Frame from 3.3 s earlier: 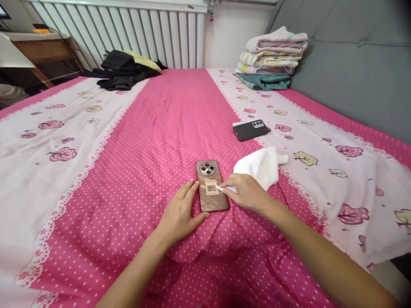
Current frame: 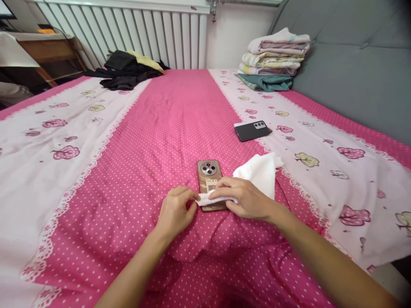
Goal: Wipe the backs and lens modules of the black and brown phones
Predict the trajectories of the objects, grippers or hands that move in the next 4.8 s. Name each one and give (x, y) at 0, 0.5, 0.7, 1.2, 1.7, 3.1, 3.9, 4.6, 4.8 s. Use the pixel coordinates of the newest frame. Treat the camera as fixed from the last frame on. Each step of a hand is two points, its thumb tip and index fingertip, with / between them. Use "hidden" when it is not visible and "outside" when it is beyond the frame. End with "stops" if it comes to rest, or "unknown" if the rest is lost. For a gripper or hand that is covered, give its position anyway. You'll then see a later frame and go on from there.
left hand: (192, 202)/(199, 201) (195, 201)/(198, 199) (182, 187)/(191, 178) (172, 182)/(188, 170) (175, 181)/(187, 171) (181, 182)/(178, 184) (182, 186)/(178, 176) stops
right hand: (229, 200)/(211, 198) (219, 197)/(203, 194) (227, 190)/(210, 184) (232, 187)/(221, 177) stops

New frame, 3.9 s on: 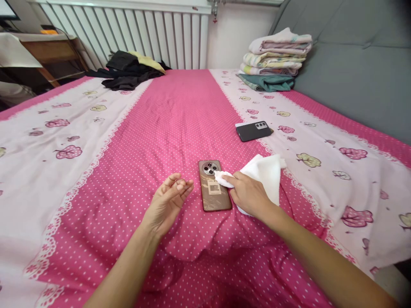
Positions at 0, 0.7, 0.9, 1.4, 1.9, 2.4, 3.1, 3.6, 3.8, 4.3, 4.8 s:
left hand: (184, 185)/(180, 176) (184, 185)/(180, 176) (183, 185)/(179, 176) (185, 188)/(178, 174) (185, 188)/(178, 174) (186, 188)/(178, 174) (184, 188)/(177, 174) (184, 188)/(177, 174) (184, 188)/(177, 174) (184, 192)/(180, 168) (183, 188)/(180, 165)

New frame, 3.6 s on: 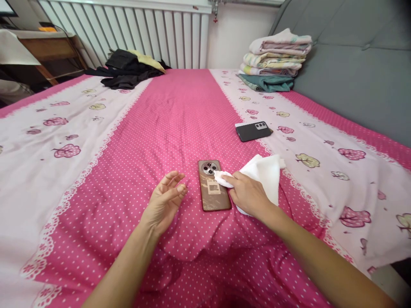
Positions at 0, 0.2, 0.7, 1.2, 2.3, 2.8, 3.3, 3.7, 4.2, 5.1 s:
left hand: (184, 188)/(176, 173) (183, 188)/(176, 174) (183, 192)/(179, 168) (182, 188)/(179, 164) (175, 180)/(178, 178) (183, 186)/(178, 175) (184, 189)/(178, 171) (181, 188)/(180, 167) (171, 179)/(183, 166) (184, 188)/(179, 171)

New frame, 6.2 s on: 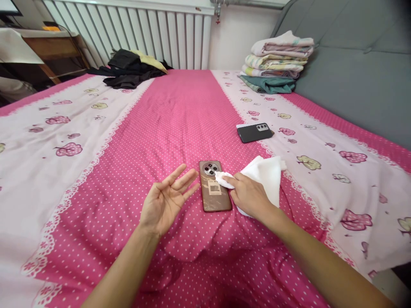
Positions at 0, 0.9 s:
left hand: (170, 178)/(184, 166) (185, 190)/(180, 171)

